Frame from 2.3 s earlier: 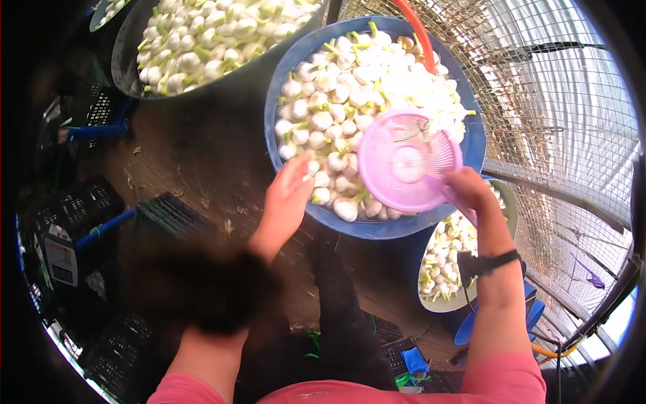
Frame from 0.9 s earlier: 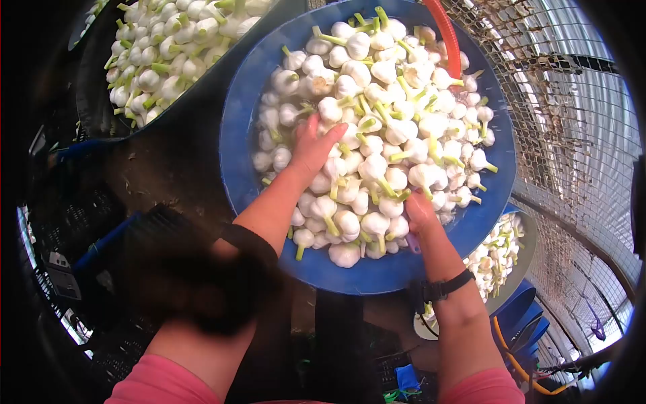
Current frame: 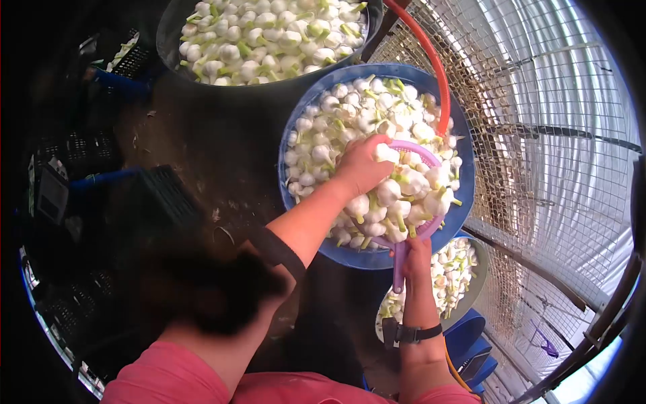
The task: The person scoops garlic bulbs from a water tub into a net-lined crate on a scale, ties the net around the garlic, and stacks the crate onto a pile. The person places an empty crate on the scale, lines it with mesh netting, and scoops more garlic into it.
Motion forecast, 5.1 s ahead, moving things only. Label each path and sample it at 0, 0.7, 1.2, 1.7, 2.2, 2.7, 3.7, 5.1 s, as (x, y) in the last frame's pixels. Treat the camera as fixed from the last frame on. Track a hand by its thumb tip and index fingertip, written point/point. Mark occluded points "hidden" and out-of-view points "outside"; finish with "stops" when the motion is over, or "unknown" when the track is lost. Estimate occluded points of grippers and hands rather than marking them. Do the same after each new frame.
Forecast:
pink plastic colander scoop: (406, 196) (138, 218) (124, 216) (405, 198) (389, 209) (378, 216) (404, 202) (111, 191)
single garlic bulb: hidden hidden (223, 151) (223, 151) (232, 147) (244, 142) hidden hidden
scoopful of garlic bulbs: (399, 194) (160, 209) (151, 227) (151, 227) (151, 227) (151, 227) (151, 227) hidden
scoopful of garlic bulbs: hidden hidden hidden hidden hidden hidden (403, 198) (156, 221)
left hand: (389, 166)/(387, 143) (106, 234)/(104, 217) (148, 273)/(142, 267) (207, 186)/(205, 180) (231, 150)/(230, 142) (227, 148)/(231, 149) (416, 194)/(411, 169) (150, 263)/(148, 260)
right hand: (407, 231)/(406, 220) (144, 245)/(149, 234) (142, 219)/(126, 206) (411, 233)/(437, 210) (385, 209)/(388, 205) (383, 217)/(378, 213) (405, 233)/(401, 226) (125, 208)/(114, 182)

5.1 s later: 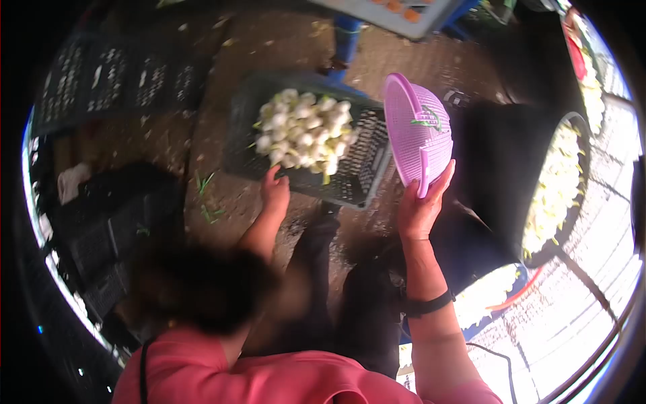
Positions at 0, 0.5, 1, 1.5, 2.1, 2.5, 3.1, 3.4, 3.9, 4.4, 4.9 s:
pink plastic colander scoop: (418, 131) (560, 245) (539, 212) (536, 212) (559, 230) (576, 243) (388, 141) (341, 119) (570, 206) (540, 225) (544, 221)
scoopful of garlic bulbs: hidden hidden hidden (524, 186) (554, 215) (573, 230) (356, 147) (297, 139) hidden hidden hidden
left hand: (286, 178)/(279, 166) (532, 183)/(531, 165) (560, 179)/(565, 162) (555, 168)/(538, 145) (575, 201)/(571, 182) (595, 214)/(593, 193) (322, 134)/(309, 108) (256, 155)/(246, 149) (492, 171)/(494, 151) (554, 168)/(542, 148) (558, 191)/(549, 176)
right hand: (420, 185)/(455, 164) (555, 263)/(562, 263) (532, 219)/(530, 217) (535, 211)/(532, 205) (554, 241)/(551, 234) (569, 255)/(565, 248) (392, 178)/(400, 156) (369, 154)/(385, 122) (558, 238)/(561, 234) (533, 230)/(534, 229) (538, 225)/(537, 218)

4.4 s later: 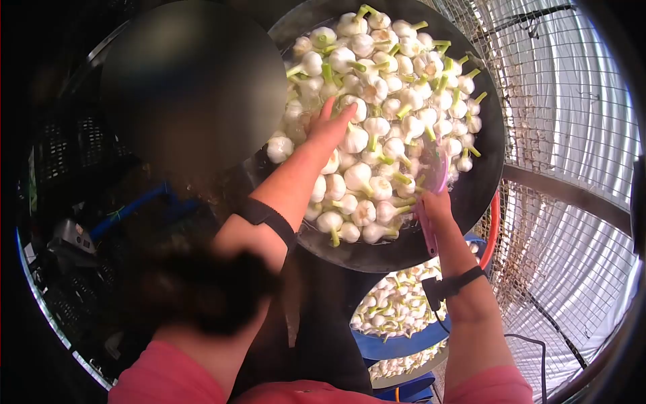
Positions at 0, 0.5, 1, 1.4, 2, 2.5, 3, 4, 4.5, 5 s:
pink plastic colander scoop: (435, 174) (425, 175) (425, 197) (436, 245) (171, 282) (146, 275) (165, 271) (435, 209) (402, 190) (409, 189)
scoopful of garlic bulbs: hidden (378, 174) (396, 176) (403, 213) (166, 288) (161, 283) hidden hidden hidden hidden
scoopful of garlic bulbs: hidden hidden hidden hidden hidden hidden hidden hidden (374, 180) (411, 179)
left hand: (353, 109)/(326, 97) (391, 129)/(375, 116) (417, 146)/(398, 115) (414, 206)/(393, 151) (144, 298)/(134, 282) (154, 294)/(148, 292) (208, 332)/(200, 326) (231, 342)/(226, 333) (222, 337)/(220, 326) (220, 331)/(217, 319)
right hand: (423, 193)/(431, 184) (411, 193)/(410, 179) (413, 220)/(406, 207) (416, 279)/(412, 257) (186, 308)/(183, 294) (164, 290)/(142, 280) (185, 307)/(181, 287) (439, 235)/(459, 230) (389, 193)/(385, 194) (414, 231)/(408, 231)

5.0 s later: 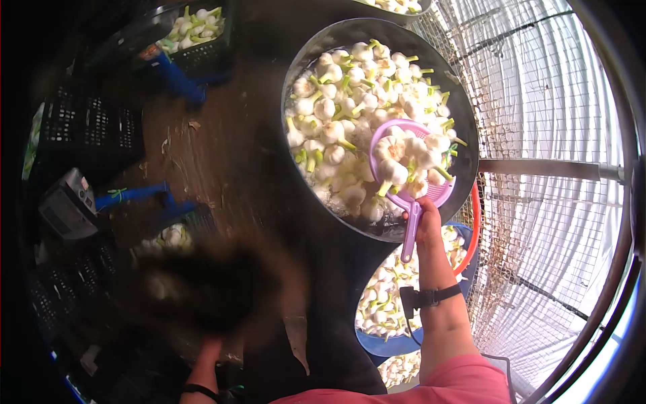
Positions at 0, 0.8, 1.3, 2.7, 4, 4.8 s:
pink plastic colander scoop: (412, 166) (156, 252) (131, 233) (377, 292) (374, 284) (374, 284)
green mesh net bag: (177, 236) (177, 236) (177, 236) (177, 236) (177, 236) (184, 278)
scoopful of garlic bulbs: (412, 160) (145, 264) (144, 296) hidden hidden hidden
left hand: (219, 333)/(216, 320) (175, 318)/(163, 310) (171, 322)/(158, 314) (159, 294)/(143, 282) (143, 297)/(136, 289) (149, 313)/(152, 312)
right hand: (419, 199)/(414, 200) (170, 285)/(162, 269) (143, 276)/(138, 259) (352, 310)/(371, 302) (208, 258)/(206, 246) (231, 280)/(232, 282)

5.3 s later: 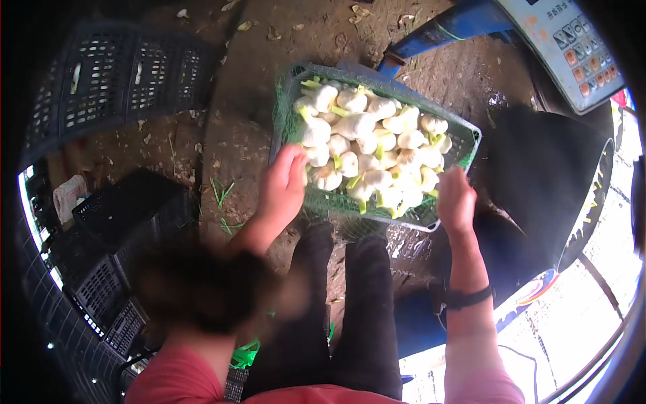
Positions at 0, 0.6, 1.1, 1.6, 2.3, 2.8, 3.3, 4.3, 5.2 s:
green mesh net bag: (368, 162) (368, 151) (377, 152) (383, 159) (374, 153) (374, 153) (374, 153) (374, 153) (381, 168)
white tie string: hidden hidden hidden hidden hidden (210, 358) (194, 328) (528, 145) (452, 202)
left hand: (298, 154)/(301, 150) (291, 62)/(288, 69) (288, 45)/(295, 57) (277, 198)/(281, 187) (222, 354)/(222, 352) (214, 352)/(213, 351) (200, 334)/(200, 329) (325, 214)/(345, 234) (378, 173)/(393, 175)
right hand: (452, 174)/(457, 180) (473, 123)/(471, 130) (499, 132)/(493, 137) (479, 201)/(477, 200) (295, 280)/(284, 266) (249, 288)/(244, 281) (229, 325)/(215, 316) (513, 148)/(506, 136) (385, 194)/(386, 192)

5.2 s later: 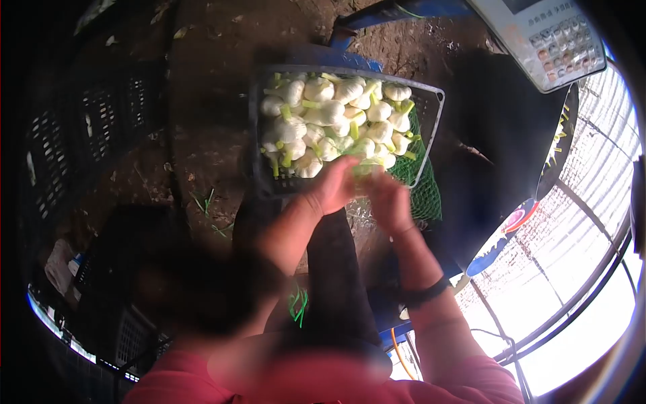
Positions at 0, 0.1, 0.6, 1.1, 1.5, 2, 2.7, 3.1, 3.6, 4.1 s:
green mesh net bag: (358, 151) (359, 148) (350, 141) (354, 142) (351, 139) (340, 143) (347, 146) (350, 152) (344, 147) (345, 147)
white tie string: (429, 174) (422, 179) (394, 201) (399, 189) (359, 193) (398, 212) (389, 157) (374, 167) (368, 164) (361, 132)
left hand: (359, 162)/(371, 158) (368, 158)/(375, 163) (372, 163)/(370, 166) (338, 184)/(346, 198) (384, 154)/(387, 158) (379, 154)/(370, 166) (384, 154)/(383, 165) (383, 158)/(378, 166) (375, 146)/(372, 156) (373, 143)/(372, 158)
right hand: (369, 178)/(370, 176) (367, 187)/(367, 187) (362, 142)/(369, 157) (374, 160)/(374, 161) (372, 183)/(375, 176) (394, 210)/(393, 211) (419, 140)/(424, 148) (408, 150)/(409, 155) (377, 186)/(377, 191) (352, 159)/(329, 146)

